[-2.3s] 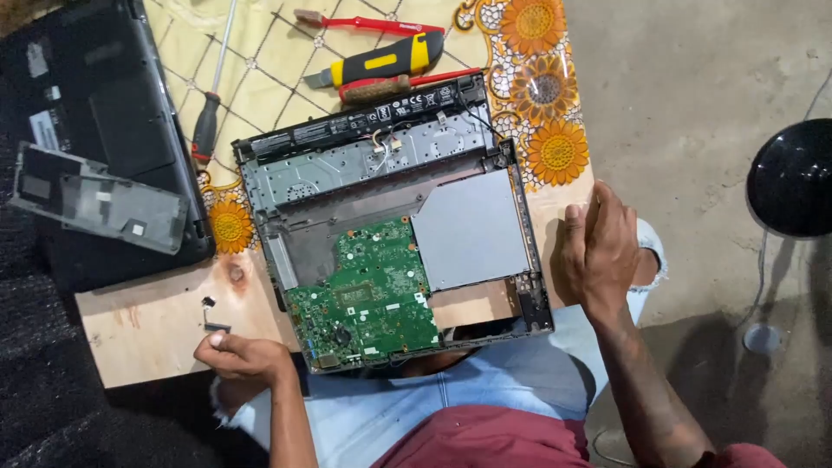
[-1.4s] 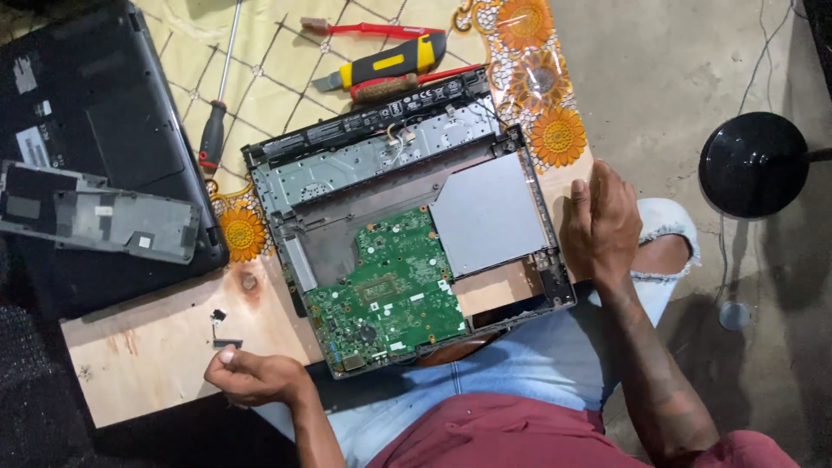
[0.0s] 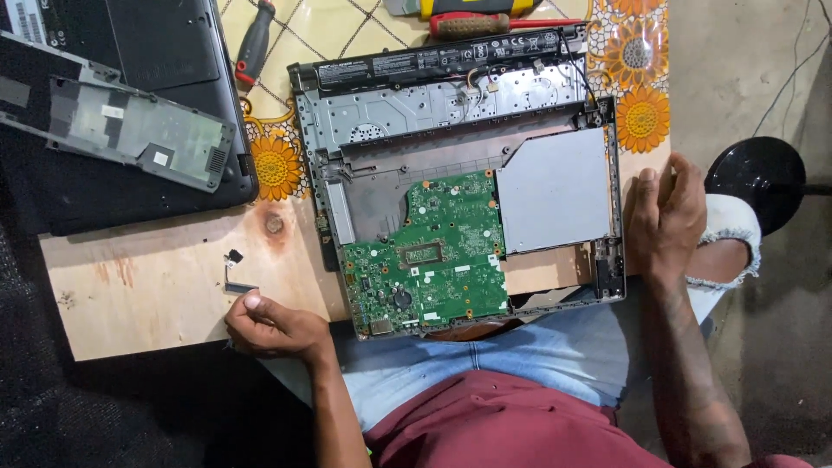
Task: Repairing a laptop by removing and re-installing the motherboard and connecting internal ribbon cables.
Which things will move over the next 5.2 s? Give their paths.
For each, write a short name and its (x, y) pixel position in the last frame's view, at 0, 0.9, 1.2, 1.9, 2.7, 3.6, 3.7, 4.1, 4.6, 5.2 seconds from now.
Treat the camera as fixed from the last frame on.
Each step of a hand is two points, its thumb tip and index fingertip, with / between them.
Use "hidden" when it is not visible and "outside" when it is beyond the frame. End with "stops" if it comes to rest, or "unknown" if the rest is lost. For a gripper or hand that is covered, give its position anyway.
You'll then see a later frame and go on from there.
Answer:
gray laptop bottom case with optical drive: (471, 226) (471, 226) (471, 226) (471, 226) (471, 226) (473, 227) (477, 226) (482, 227) (478, 242) (505, 244)
green laptop motherboard: (429, 257) (429, 257) (429, 257) (429, 257) (429, 257) (443, 257) (445, 258) (447, 262) (443, 283) (445, 298)
left hand: (248, 300)/(261, 303) (254, 292)/(264, 294) (256, 292)/(267, 294) (271, 284)/(276, 284) (359, 295)/(346, 280) (354, 285)/(349, 277) (355, 285)/(354, 279) (373, 294)/(363, 282) (383, 322)/(360, 292) (391, 334)/(352, 307)
right hand: (649, 174)/(665, 161) (650, 173)/(671, 157) (650, 173)/(670, 157) (651, 174)/(672, 158) (661, 181)/(678, 168) (631, 245)/(625, 222) (626, 243)/(628, 217) (629, 242)/(632, 215) (615, 264)/(639, 250) (649, 280)/(712, 224)

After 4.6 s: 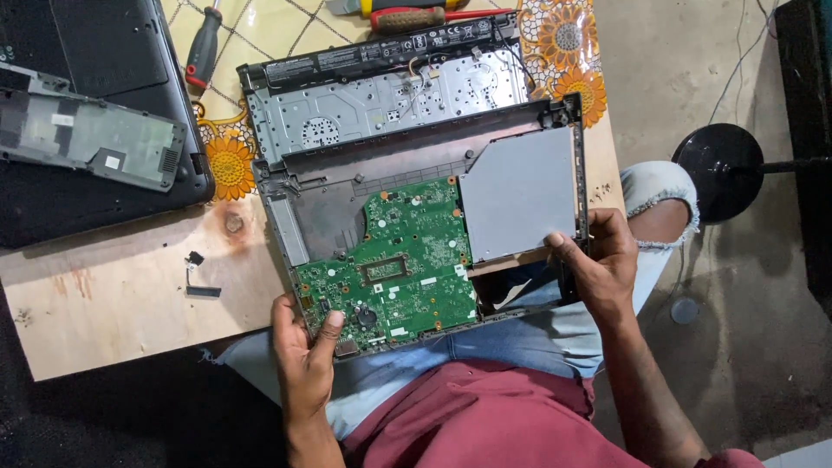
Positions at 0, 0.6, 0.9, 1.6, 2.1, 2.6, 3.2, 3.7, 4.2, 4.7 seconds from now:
gray laptop bottom case with optical drive: (426, 231) (448, 227) (457, 289) (484, 341) (478, 338) (474, 341) (469, 344) (470, 340) (462, 335) (482, 345)
green laptop motherboard: (393, 273) (391, 283) (385, 282) (372, 281) (374, 279) (373, 283) (380, 293) (379, 290) (380, 284) (381, 293)
left hand: (339, 319)/(314, 292) (345, 329)/(303, 305) (314, 313)/(276, 303) (305, 353)/(280, 344) (304, 350)/(287, 341) (306, 352)/(280, 352) (321, 357)/(301, 354) (320, 354)/(300, 349) (313, 359)/(305, 339) (306, 363)/(303, 338)
right hand: (556, 242)/(577, 227) (586, 253)/(634, 195) (619, 257)/(659, 208) (642, 298)/(634, 298) (635, 302)/(633, 296) (628, 304)/(640, 292) (612, 301)/(624, 275) (617, 298)/(625, 266) (616, 294)/(619, 260) (627, 282)/(621, 252)

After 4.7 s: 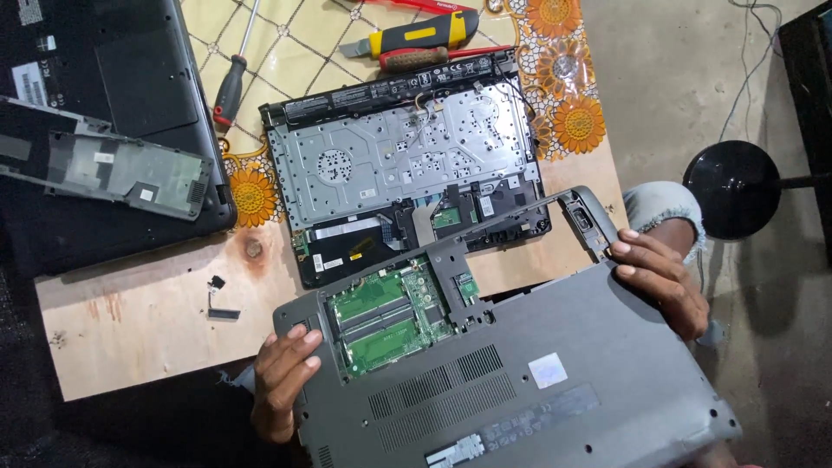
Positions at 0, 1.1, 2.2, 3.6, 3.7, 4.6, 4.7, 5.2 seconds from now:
gray laptop bottom case with optical drive: (491, 364) (476, 410) (400, 274) (426, 322) (424, 321) (440, 256) (446, 250) (449, 231)
green laptop motherboard: (387, 319) (364, 377) (363, 321) (389, 365) (387, 364) (383, 286) (389, 278) (387, 245)
left hand: (321, 390)/(318, 366) (301, 450)/(292, 429) (321, 384)/(287, 345) (326, 404)/(331, 378) (325, 403)/(329, 377) (320, 409)/(273, 398) (368, 394)/(337, 402) (472, 308)/(495, 276)
right hand: (626, 295)/(619, 266) (591, 311)/(570, 282) (526, 268)/(529, 263) (535, 301)/(533, 291) (535, 301)/(534, 293) (556, 277)/(552, 266) (562, 278)/(555, 270) (563, 291)/(560, 289)

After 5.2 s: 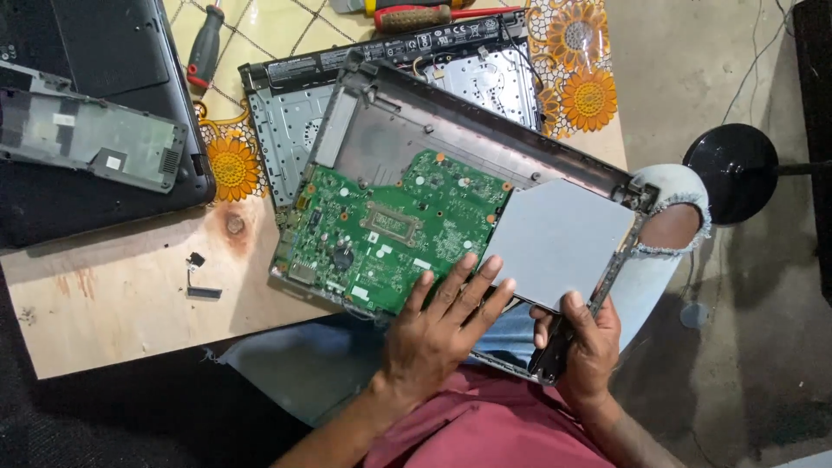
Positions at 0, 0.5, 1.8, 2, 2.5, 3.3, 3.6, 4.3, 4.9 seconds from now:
gray laptop bottom case with optical drive: (462, 224) (490, 214) (470, 245) (471, 245) (471, 247) (485, 251) (492, 240) (510, 235) (501, 242)
green laptop motherboard: (394, 231) (424, 209) (410, 248) (411, 250) (412, 250) (426, 279) (437, 271) (457, 268) (455, 277)
left hand: (480, 307)/(511, 277) (491, 299)/(527, 268) (487, 322)/(515, 286) (487, 322)/(515, 287) (484, 324)/(515, 287) (517, 328)/(529, 278) (522, 323)/(542, 262) (453, 319)/(434, 282) (385, 348)/(371, 325)
right hand: (576, 298)/(572, 296) (596, 297)/(588, 289) (580, 300)/(578, 301) (583, 300)/(581, 300) (579, 301)/(576, 294) (606, 264)/(592, 266) (610, 243)/(604, 253) (625, 239)/(634, 219) (627, 238)/(634, 223)

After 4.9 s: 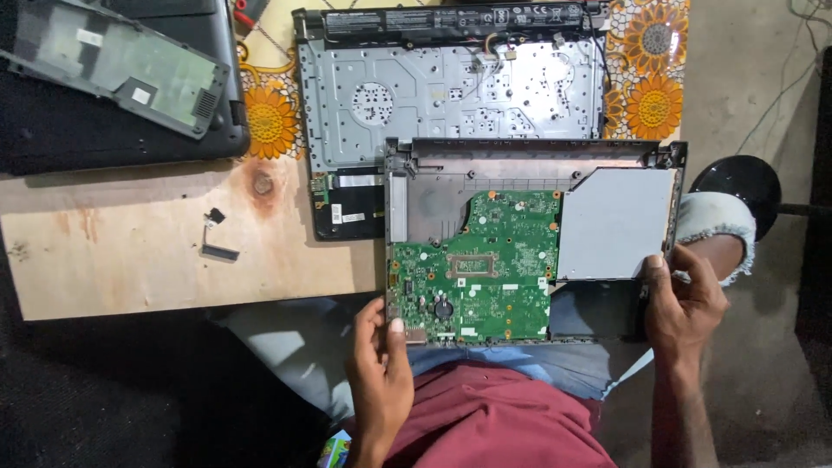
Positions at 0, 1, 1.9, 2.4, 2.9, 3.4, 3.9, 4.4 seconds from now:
gray laptop bottom case with optical drive: (530, 242) (536, 248) (528, 249) (530, 259) (536, 251) (537, 250) (536, 254) (539, 262)
green laptop motherboard: (477, 269) (486, 279) (477, 282) (484, 291) (485, 285) (478, 285) (480, 290) (484, 299)
left hand: (398, 329)/(386, 304) (403, 310)/(398, 294) (389, 281)/(393, 275) (392, 288)/(395, 282) (403, 352)/(402, 323) (403, 361)/(401, 330) (400, 367)/(404, 331) (398, 357)/(400, 324)
right hand: (656, 259)/(666, 245) (664, 240)/(677, 223) (495, 223)/(499, 209) (498, 231)/(506, 219) (451, 344)/(435, 263) (453, 361)/(411, 279) (452, 365)/(411, 284) (455, 373)/(411, 297)

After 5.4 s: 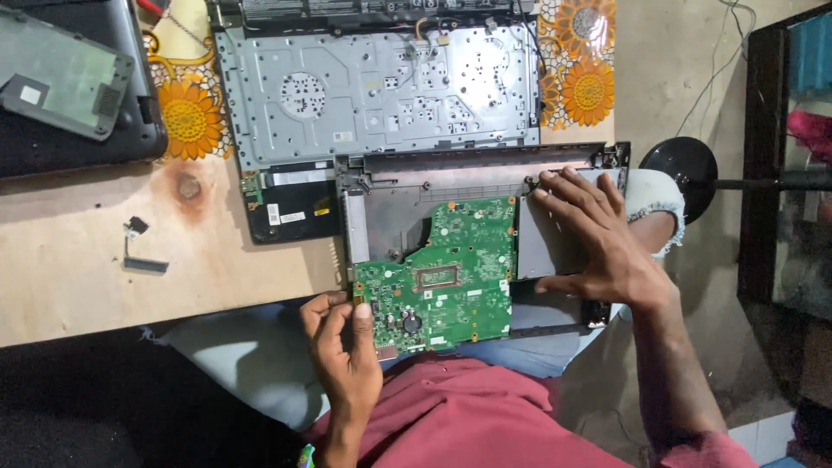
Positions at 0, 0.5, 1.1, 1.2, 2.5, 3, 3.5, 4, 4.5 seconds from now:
gray laptop bottom case with optical drive: (484, 247) (481, 244) (495, 243) (497, 251) (472, 225) stops
green laptop motherboard: (442, 279) (423, 281) (427, 276) (426, 278) (424, 273) (424, 366) (432, 421) (436, 418) (439, 416)
left hand: (367, 310)/(364, 310) (346, 319)/(359, 323) (333, 308)/(351, 294) (332, 308)/(346, 287) (339, 332)/(347, 326) (339, 377)/(333, 370) (332, 410)/(339, 410) (338, 400)/(340, 411) (328, 409)/(337, 412)
right hand: (539, 294)/(535, 194) (543, 292)/(535, 196) (608, 255)/(625, 227) (615, 255)/(626, 236) (582, 281)/(590, 266) (481, 315)/(462, 317) (462, 342)/(426, 345) (448, 348)/(440, 349) (452, 347)/(453, 342)

